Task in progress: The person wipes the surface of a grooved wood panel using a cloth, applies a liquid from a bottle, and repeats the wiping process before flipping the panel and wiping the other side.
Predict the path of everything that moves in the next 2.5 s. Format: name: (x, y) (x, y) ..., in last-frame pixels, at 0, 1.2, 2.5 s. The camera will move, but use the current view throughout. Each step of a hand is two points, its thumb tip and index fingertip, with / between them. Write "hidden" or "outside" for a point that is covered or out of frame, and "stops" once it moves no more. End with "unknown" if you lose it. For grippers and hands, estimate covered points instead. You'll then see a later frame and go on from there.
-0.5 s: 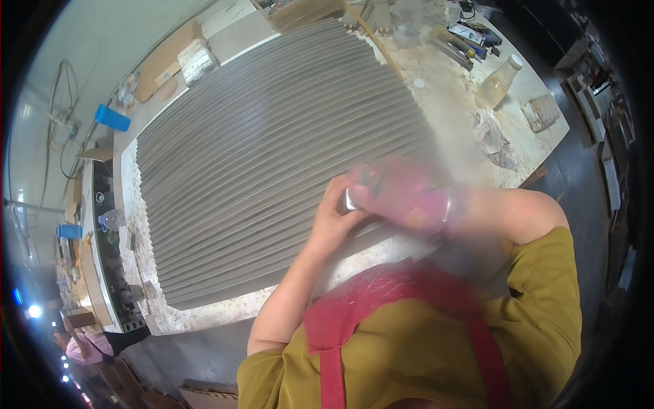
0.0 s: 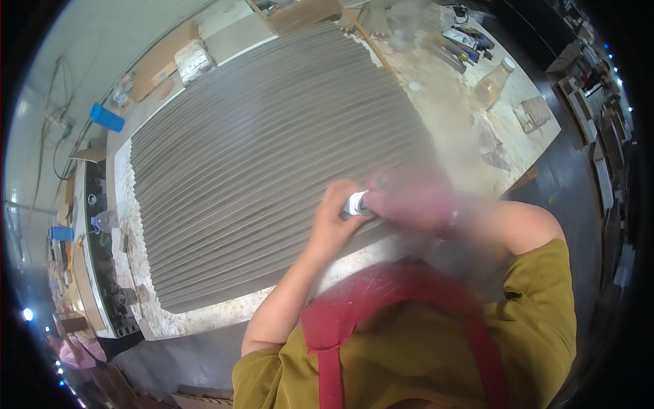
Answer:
small bottle with white label: (355, 203) (346, 209) (342, 225)
pink patterned cloth: (409, 198) (393, 207) (384, 219)
left hand: (368, 215)/(361, 188) (363, 223)/(355, 197) (361, 242)/(361, 206)
right hand: (380, 205)/(375, 200) (368, 215)/(357, 204) (354, 229)/(350, 220)

